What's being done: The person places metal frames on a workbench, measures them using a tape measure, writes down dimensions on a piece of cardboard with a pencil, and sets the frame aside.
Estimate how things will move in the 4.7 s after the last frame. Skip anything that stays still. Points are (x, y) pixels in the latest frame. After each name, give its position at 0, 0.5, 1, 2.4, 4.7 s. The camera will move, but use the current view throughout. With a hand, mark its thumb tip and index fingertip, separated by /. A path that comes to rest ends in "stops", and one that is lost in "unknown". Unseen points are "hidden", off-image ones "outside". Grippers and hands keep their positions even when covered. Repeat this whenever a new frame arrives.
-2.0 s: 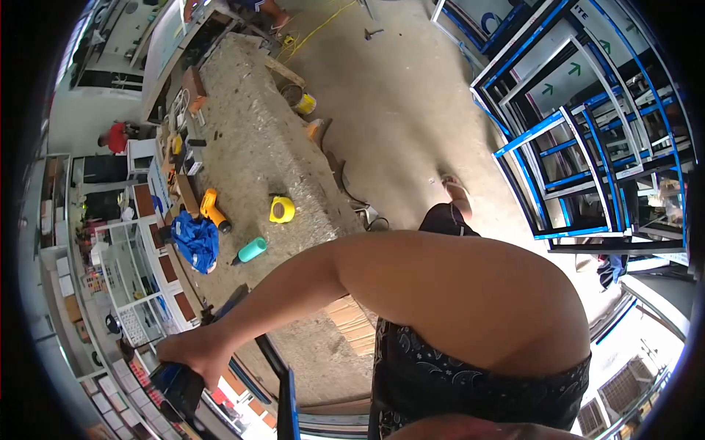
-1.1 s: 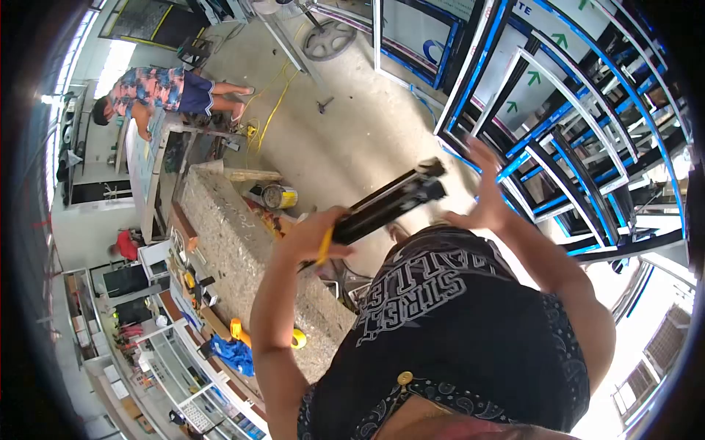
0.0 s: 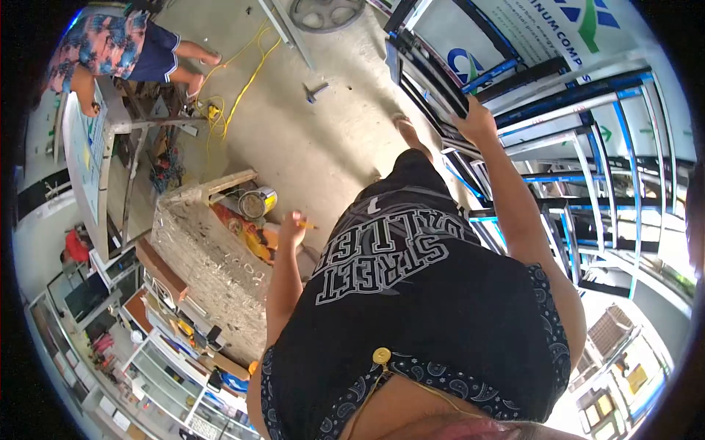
small black metal frame with blue tape: (430, 82) (404, 51) (416, 48) (411, 45) (411, 45)
large black metal frame with blue tape: (468, 53) (468, 53) (468, 53) (497, 31) hidden
yellow pencil: (306, 225) (349, 220) (352, 172) (349, 180) hidden
left hand: (309, 217)/(300, 215) (355, 207)/(346, 207) (358, 158)/(349, 163) (354, 167)/(346, 170) (477, 307)/(480, 302)
right hand: (454, 116)/(468, 97) (417, 44)/(429, 36) (439, 30)/(449, 26) (519, 4)/(526, 3) outside

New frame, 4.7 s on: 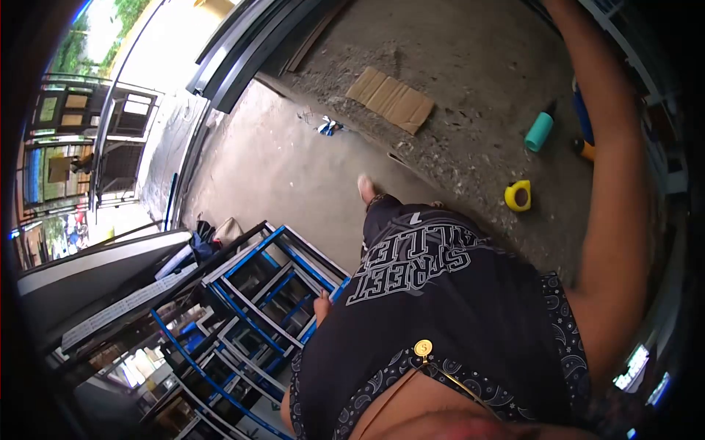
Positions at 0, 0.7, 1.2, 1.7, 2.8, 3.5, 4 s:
large black metal frame with blue tape: hidden (461, 52) (387, 27) stops
yellow pencil: hidden (256, 119) (326, 106) (374, 64) (387, 68) (379, 77) (378, 77)
left hand: (331, 284)/(330, 287) (265, 102)/(265, 106) (339, 94)/(338, 91) (402, 78)/(398, 76) (409, 80)/(405, 79) (405, 88)/(398, 85) (406, 87)/(398, 84)
right hand: outside (448, 50)/(459, 29) (406, 109)/(422, 96) (402, 110)/(414, 100) (406, 105)/(423, 99) stops

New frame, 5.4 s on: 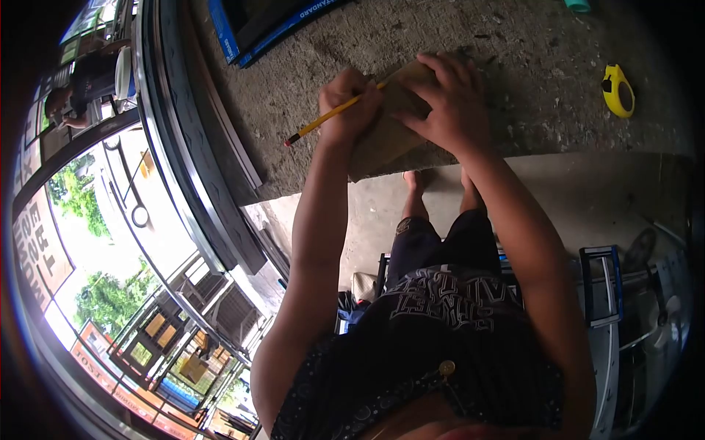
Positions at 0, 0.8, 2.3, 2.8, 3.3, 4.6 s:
yellow pencil: (334, 112) (334, 111) (331, 112) (331, 114) (329, 113) (350, 186)
piece of brown cardboard: (399, 123) (398, 122) (398, 123) (398, 123) (397, 123) (376, 138)
left hand: (375, 85)/(362, 91) (373, 84)/(365, 90) (372, 85)/(364, 92) (370, 85)/(363, 92) (369, 86)/(361, 92) (370, 169)/(328, 139)
right hand: (405, 112)/(409, 85) (405, 113)/(407, 84) (407, 112)/(408, 84) (405, 112)/(406, 84) (405, 112)/(404, 83) (516, 106)/(542, 85)

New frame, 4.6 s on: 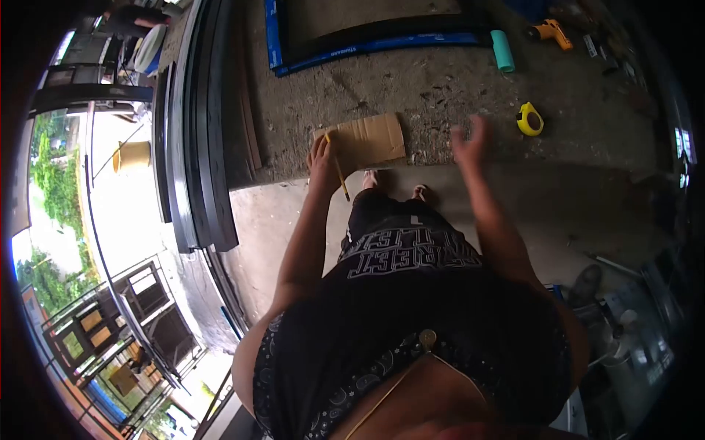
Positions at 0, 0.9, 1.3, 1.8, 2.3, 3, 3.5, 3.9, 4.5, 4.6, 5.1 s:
large black metal frame with blue tape: (374, 16) (364, 15) (349, 67) (356, 83) stops
yellow pencil: (338, 170) (333, 62) (305, 114) (304, 143) (239, 169) (252, 152) (258, 152) (260, 151) (261, 152) (259, 152) (255, 159)
yellow tape measure: (530, 119) (478, 196) (422, 144) (345, 116) (424, 138) (431, 164) (433, 168) (430, 166) (432, 162) (427, 154) (414, 127)
left hand: (354, 161)/(331, 134) (339, 66)/(334, 46) (318, 114)/(310, 98) (329, 125)/(321, 121) (247, 148)/(245, 149) (250, 138)/(248, 137) (257, 138)/(255, 135) (257, 138)/(255, 137) (256, 135)/(252, 135) (254, 136)/(250, 137) (259, 143)/(256, 141)
right hand: (454, 127)/(471, 115) (462, 192)/(479, 193) (422, 140)/(420, 122) (334, 128)/(343, 111) (408, 127)/(410, 128) (410, 148)/(418, 154) (413, 149)/(420, 153) (410, 147)/(418, 154) (409, 144)/(417, 147) (406, 136)/(413, 139) (386, 110)/(396, 111)

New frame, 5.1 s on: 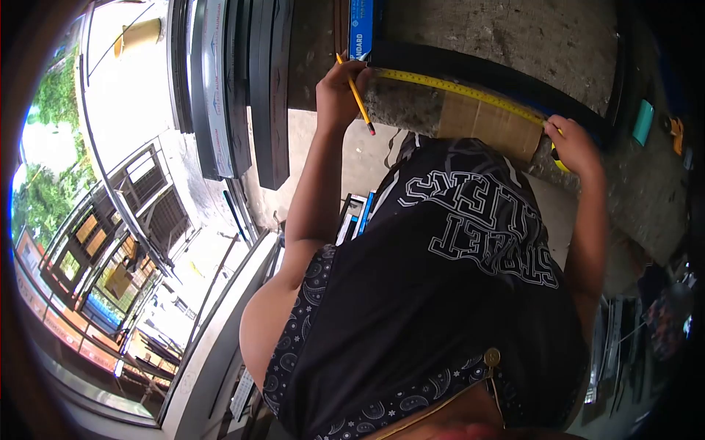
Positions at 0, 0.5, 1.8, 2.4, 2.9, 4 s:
yellow pencil: (356, 95) (357, 90) (337, 68) hidden hidden outside
yellow tape measure: (560, 159) (565, 156) (634, 175) (632, 176) (629, 174) (573, 209)
left hand: (368, 73)/(362, 68) (370, 65)/(363, 64) (358, 56)/(348, 53) (343, 56)/(330, 54) (343, 56)/(331, 53) unknown
right hand: (547, 125)/(551, 127) (549, 118)/(555, 125) (624, 153)/(626, 162) (621, 158)/(621, 168) (618, 157)/(618, 167) (590, 189)/(579, 194)

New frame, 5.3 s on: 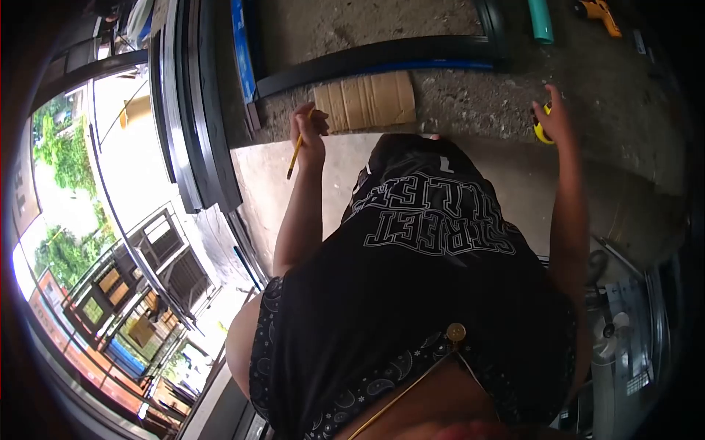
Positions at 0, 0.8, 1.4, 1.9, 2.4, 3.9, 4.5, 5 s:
yellow pencil: (295, 154) (330, 99) (290, 98) (284, 139) (336, 91) (332, 108) stops
piece of brown cardboard: (365, 101) (377, 111) (358, 120) (360, 120) (367, 125) stops
left hand: (297, 114)/(311, 106) (352, 80)/(348, 81) (304, 73)/(306, 73) (287, 124)/(290, 104) (368, 92)/(362, 89) (373, 97)/(364, 95) stops
right hand: (534, 103)/(547, 87) (386, 105)/(392, 82) (383, 122)/(385, 86) (382, 118)/(385, 85) (387, 109)/(390, 93) (388, 107)/(391, 98) stops

